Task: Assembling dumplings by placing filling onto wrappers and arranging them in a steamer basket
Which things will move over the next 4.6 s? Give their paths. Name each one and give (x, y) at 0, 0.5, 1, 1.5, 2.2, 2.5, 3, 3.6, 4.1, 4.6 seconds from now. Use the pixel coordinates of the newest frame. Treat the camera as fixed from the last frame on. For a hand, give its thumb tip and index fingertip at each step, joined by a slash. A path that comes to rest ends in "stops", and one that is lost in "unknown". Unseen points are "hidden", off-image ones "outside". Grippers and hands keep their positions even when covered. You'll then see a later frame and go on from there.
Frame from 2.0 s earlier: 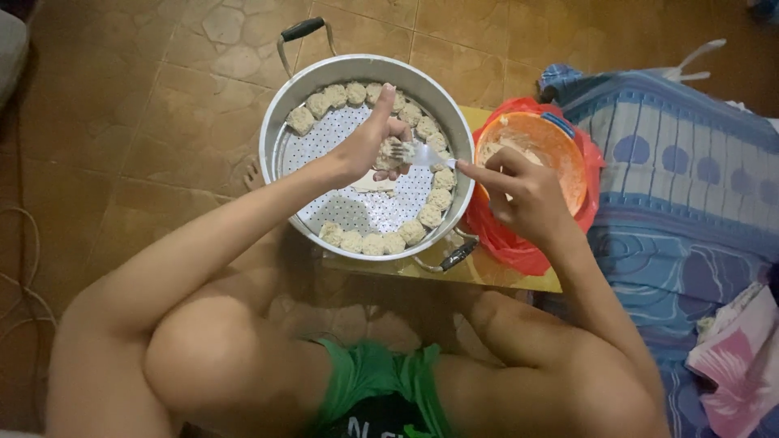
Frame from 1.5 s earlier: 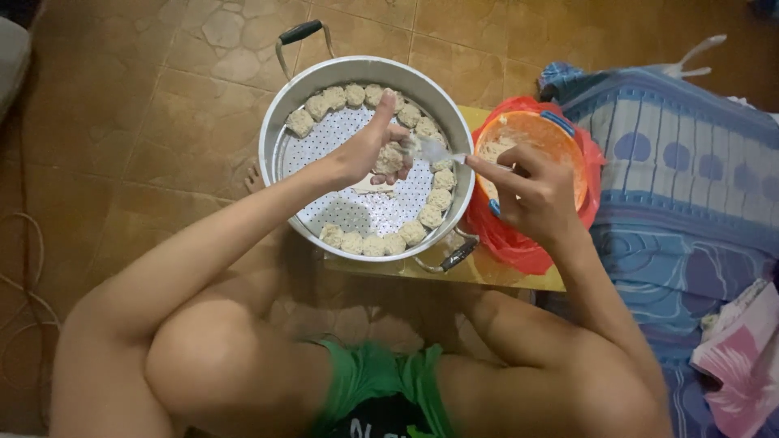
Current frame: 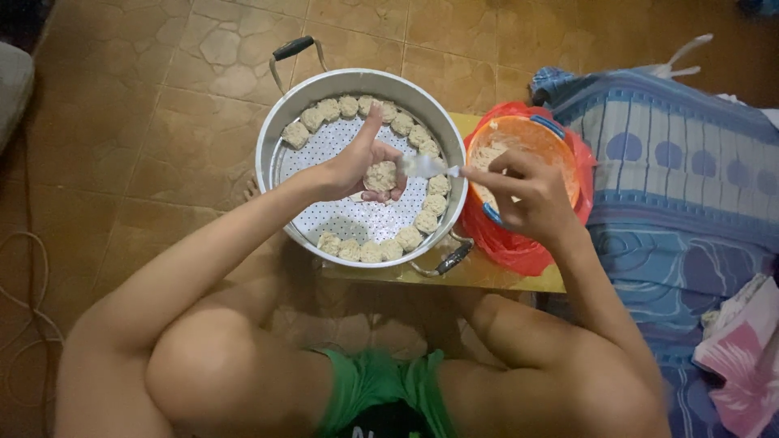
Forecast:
metal fork: (448, 170) (443, 166) (442, 163) (443, 156) (451, 143) (446, 144) (426, 152) (431, 156) (439, 151) (454, 136)
dumpling with pale filling: (381, 176) (385, 159) (383, 150) (382, 144) (389, 125) (374, 128) (375, 135) (374, 133) (379, 128) (380, 125)
left hand: (373, 104)/(404, 188) (362, 98)/(406, 157) (361, 90)/(405, 141) (359, 89)/(401, 134) (370, 88)/(397, 108) (363, 84)/(396, 106) (355, 84)/(393, 126) (350, 83)/(390, 123) (359, 84)/(395, 114) (373, 111)/(388, 103)
right hand: (493, 172)/(463, 175) (490, 175)/(459, 171) (490, 173)/(453, 167) (488, 171)/(455, 164) (503, 160)/(467, 151) (493, 162)/(460, 148) (474, 170)/(438, 158) (478, 174)/(443, 164) (489, 166)/(455, 160) (496, 160)/(468, 146)

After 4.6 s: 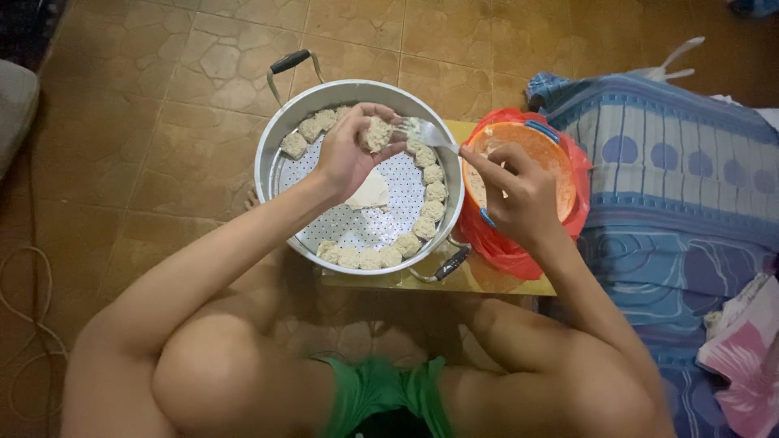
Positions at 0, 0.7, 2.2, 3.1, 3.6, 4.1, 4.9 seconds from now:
metal fork: (448, 144) (423, 159) (417, 167) (440, 148) (426, 162) (428, 159) (438, 143)
left hand: (369, 121)/(383, 112) (351, 93)/(372, 124) (346, 92)/(381, 115) (354, 89)/(383, 101) (350, 91)/(382, 119) (351, 91)/(387, 117) (353, 98)/(403, 117)
right hand: (490, 166)/(462, 153) (466, 178)/(436, 166) (460, 184)/(428, 173) (481, 171)/(451, 152) (470, 180)/(437, 165) (472, 179)/(439, 165) (480, 168)/(449, 150)

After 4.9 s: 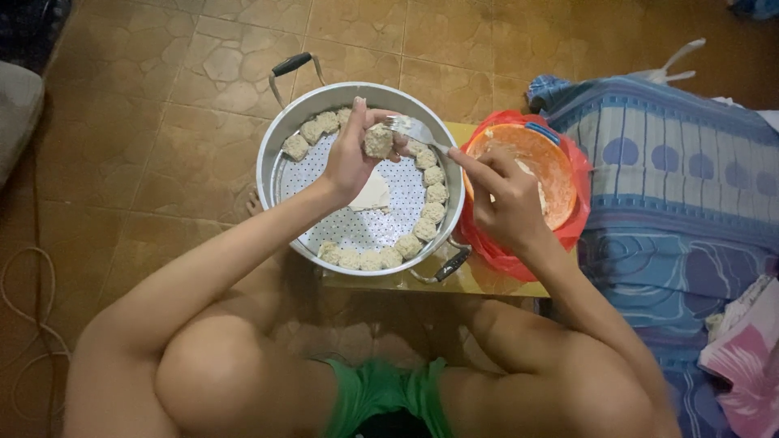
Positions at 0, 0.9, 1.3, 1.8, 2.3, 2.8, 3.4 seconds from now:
metal fork: (438, 145) (427, 165) (439, 157) stops
dumpling with pale filling: (379, 141) (372, 126) (370, 126) (368, 130) (368, 133) (371, 135) (364, 130)
left hand: (354, 100)/(403, 119) (345, 92)/(378, 108) (355, 91)/(365, 105) (347, 90)/(375, 114) (341, 93)/(373, 121) (346, 95)/(375, 121) (336, 92)/(370, 116)
right hand: (480, 170)/(450, 152) (468, 180)/(439, 167) (480, 175)/(448, 160) (472, 178)/(439, 161) (478, 179)/(450, 160) stops

